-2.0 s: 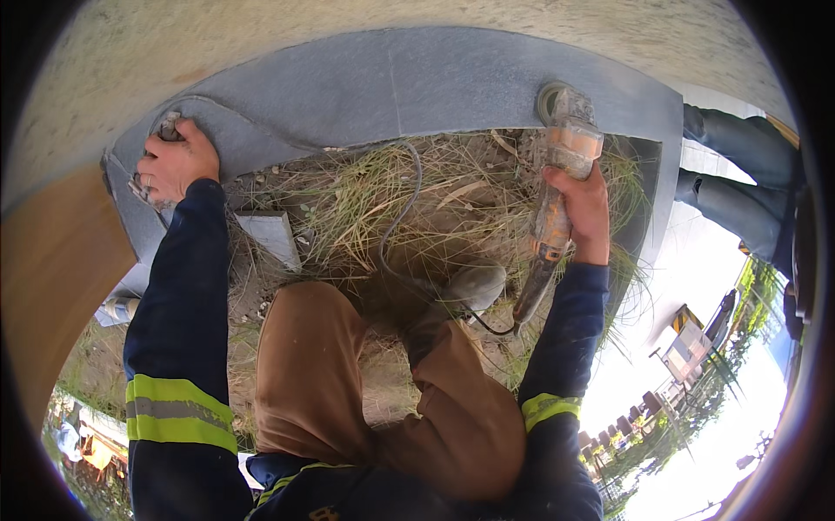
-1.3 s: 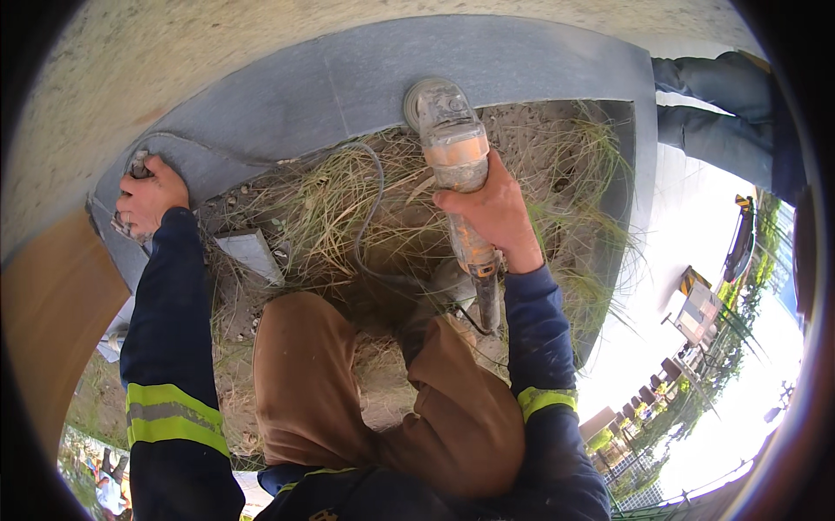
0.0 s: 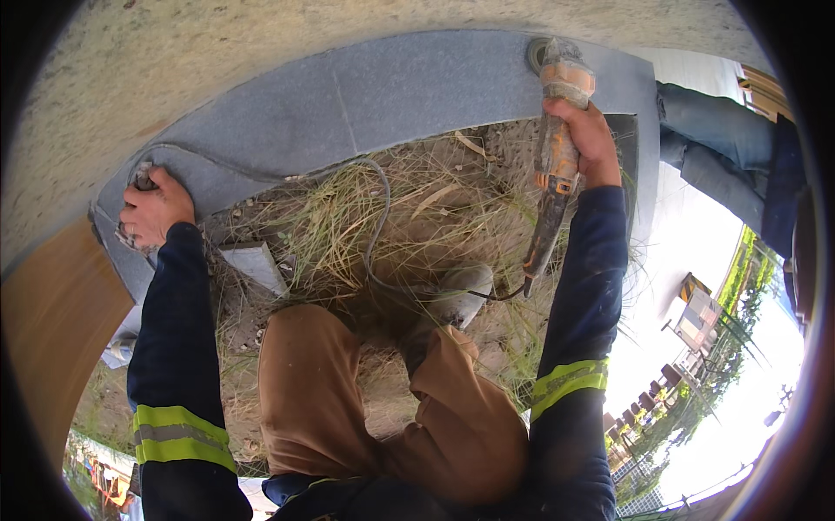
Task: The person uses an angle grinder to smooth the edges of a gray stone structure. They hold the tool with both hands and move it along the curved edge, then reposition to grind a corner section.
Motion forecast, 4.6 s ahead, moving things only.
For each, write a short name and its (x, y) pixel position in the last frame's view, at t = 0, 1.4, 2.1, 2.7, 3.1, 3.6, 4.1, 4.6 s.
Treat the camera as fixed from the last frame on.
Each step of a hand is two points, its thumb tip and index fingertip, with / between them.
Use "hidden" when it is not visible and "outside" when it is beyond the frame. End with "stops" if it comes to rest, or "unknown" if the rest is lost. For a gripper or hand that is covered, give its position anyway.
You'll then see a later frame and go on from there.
orange and gray angle grinder: (558, 141) (574, 146) (593, 145) (582, 139) (553, 148) (457, 148) (422, 187) (400, 171)
left hand: (155, 168)/(130, 191) (152, 173)/(126, 195) (149, 173)/(123, 194) (151, 172)/(127, 195) (152, 172)/(127, 194) (161, 165)/(137, 188) (164, 167)/(144, 187) (167, 165)/(147, 185)
right hand: (547, 103)/(553, 97) (562, 114)/(564, 107) (588, 106)/(586, 103) (573, 101)/(573, 99) (536, 127)/(541, 111) (428, 150)/(447, 115) (395, 197)/(412, 153) (368, 171)/(387, 129)

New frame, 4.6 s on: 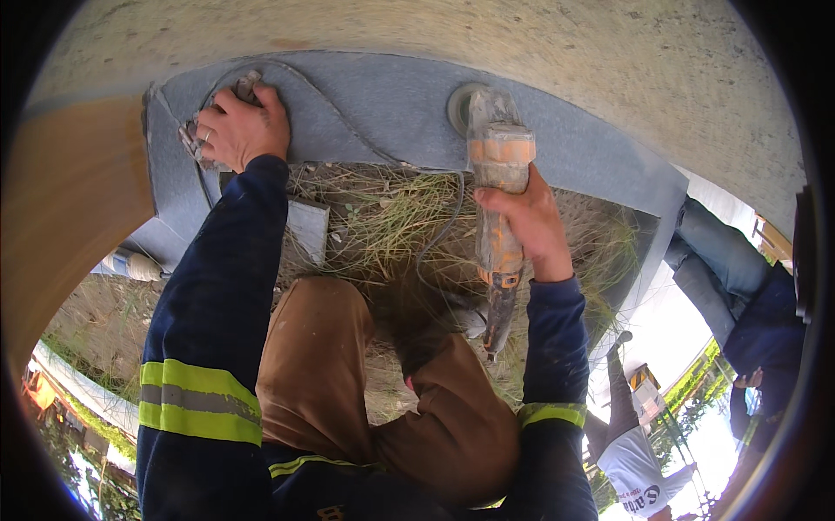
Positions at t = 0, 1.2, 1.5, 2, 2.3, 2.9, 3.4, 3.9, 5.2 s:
orange and gray angle grinder: (500, 202) (516, 193) (515, 192) (522, 195) (527, 193) (529, 194) (484, 216) (479, 193) (462, 188)
left hand: (261, 86)/(225, 95) (274, 87)/(240, 91) (271, 88)/(241, 93) (279, 89)/(245, 92) (280, 91)/(246, 91) (278, 92)/(246, 92) (264, 90)/(227, 93) (256, 93)/(218, 99) (237, 93)/(203, 102)
right hand: (481, 192)/(497, 161) (496, 183)/(507, 154) (495, 180)/(505, 152) (501, 185)/(511, 155) (505, 182)/(513, 150) (508, 189)/(516, 158) (465, 221)/(488, 183) (462, 194)/(486, 172) (453, 189)/(473, 169)

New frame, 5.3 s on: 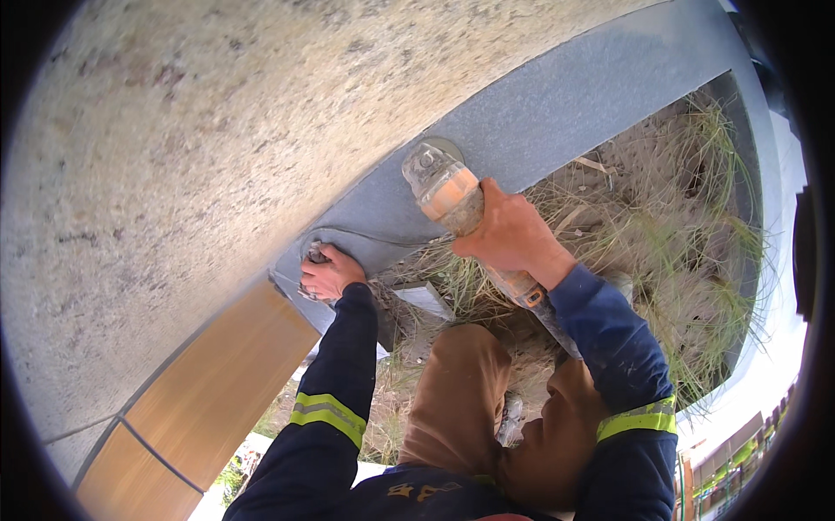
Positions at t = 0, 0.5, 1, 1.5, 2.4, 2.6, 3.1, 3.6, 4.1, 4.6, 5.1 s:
orange and gray angle grinder: (479, 232) (474, 233) (471, 230) (492, 264) (577, 219) (549, 252) (511, 277) (438, 329) (382, 347) (384, 332) (377, 335)
crumpled gray rag: (314, 268) (315, 269) (315, 268) (318, 264) (314, 260) (322, 276) (341, 331) (338, 345) (339, 337) stops
left hand: (321, 246)/(308, 261) (321, 247)/(309, 265) (322, 247)/(310, 266) (318, 247)/(303, 256) (327, 236)/(307, 231) (339, 257)/(323, 247) (342, 320)/(343, 319) (324, 339)/(329, 340) (328, 332)/(331, 336) (323, 330)/(327, 334) (321, 329)/(325, 333)
right hand: (462, 243)/(486, 203) (459, 243)/(486, 206) (457, 244)/(483, 206) (480, 277)/(500, 231) (558, 220)/(567, 180) (532, 260)/(532, 208) (495, 298)/(491, 235) (420, 342)/(420, 285) (367, 356)/(372, 320) (366, 339)/(367, 305) (362, 345)/(362, 312)

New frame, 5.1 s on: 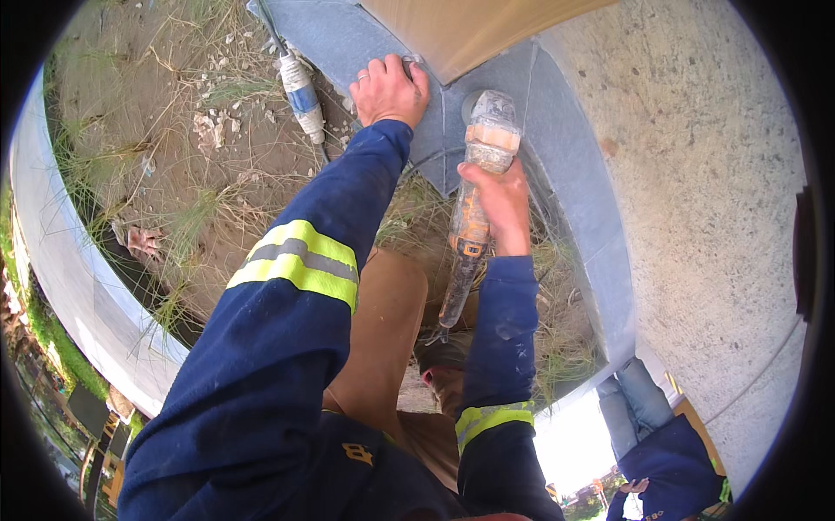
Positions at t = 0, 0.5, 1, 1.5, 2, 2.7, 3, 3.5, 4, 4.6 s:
orange and gray angle grinder: (479, 186) (468, 180) (464, 180) (463, 185) (463, 183) (467, 180) (468, 176) (471, 175) (474, 171) (477, 166)
right hand: (464, 166)/(489, 155) (451, 160)/(478, 149) (446, 160)/(475, 149) (444, 164)/(472, 152) (445, 162)/(474, 151) (449, 159)/(477, 148) (449, 155)/(476, 145) (452, 152)/(479, 143) (455, 148)/(480, 140) (460, 142)/(482, 135)

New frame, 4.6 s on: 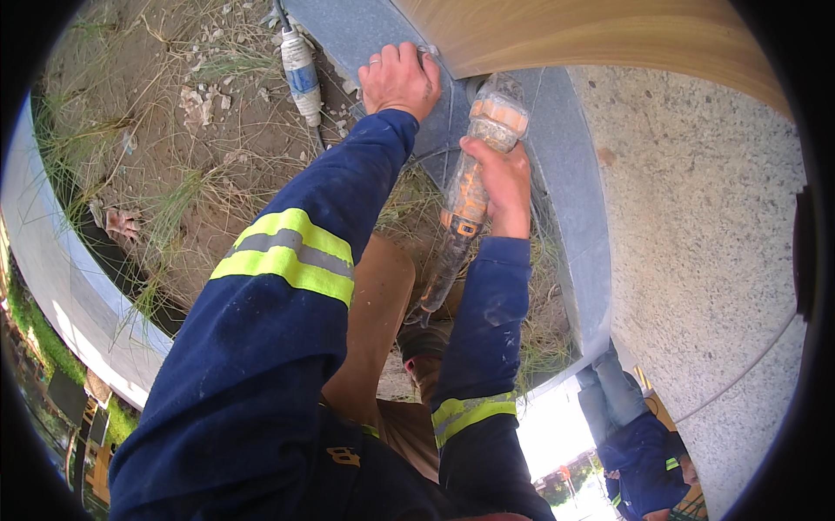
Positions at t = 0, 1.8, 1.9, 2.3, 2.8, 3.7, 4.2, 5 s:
orange and gray angle grinder: (480, 164) (493, 156) (494, 155) (498, 151) (503, 151) (509, 144) (515, 142) (521, 136)
right hand: (467, 139)/(487, 133) (482, 127)/(500, 121) (483, 126)/(501, 121) (487, 123)/(503, 120) (492, 120)/(509, 117) (501, 110)/(518, 111) (510, 107)/(520, 109) (514, 100)/(521, 104)

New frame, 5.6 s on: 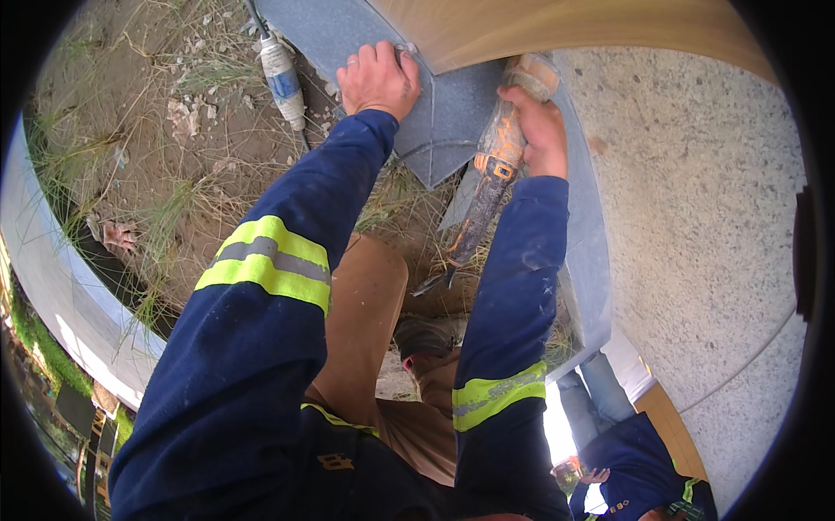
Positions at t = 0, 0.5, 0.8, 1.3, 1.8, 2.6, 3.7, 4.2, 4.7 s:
orange and gray angle grinder: (510, 125) (499, 134) (502, 132) (509, 154) (550, 240) (534, 188) (527, 171) stops
right hand: (502, 89)/(510, 93) (489, 98)/(502, 100) (490, 99)/(502, 100) (500, 124)/(514, 120) (560, 209)/(561, 209) (528, 161)/(543, 157) (519, 144)/(539, 138) stops

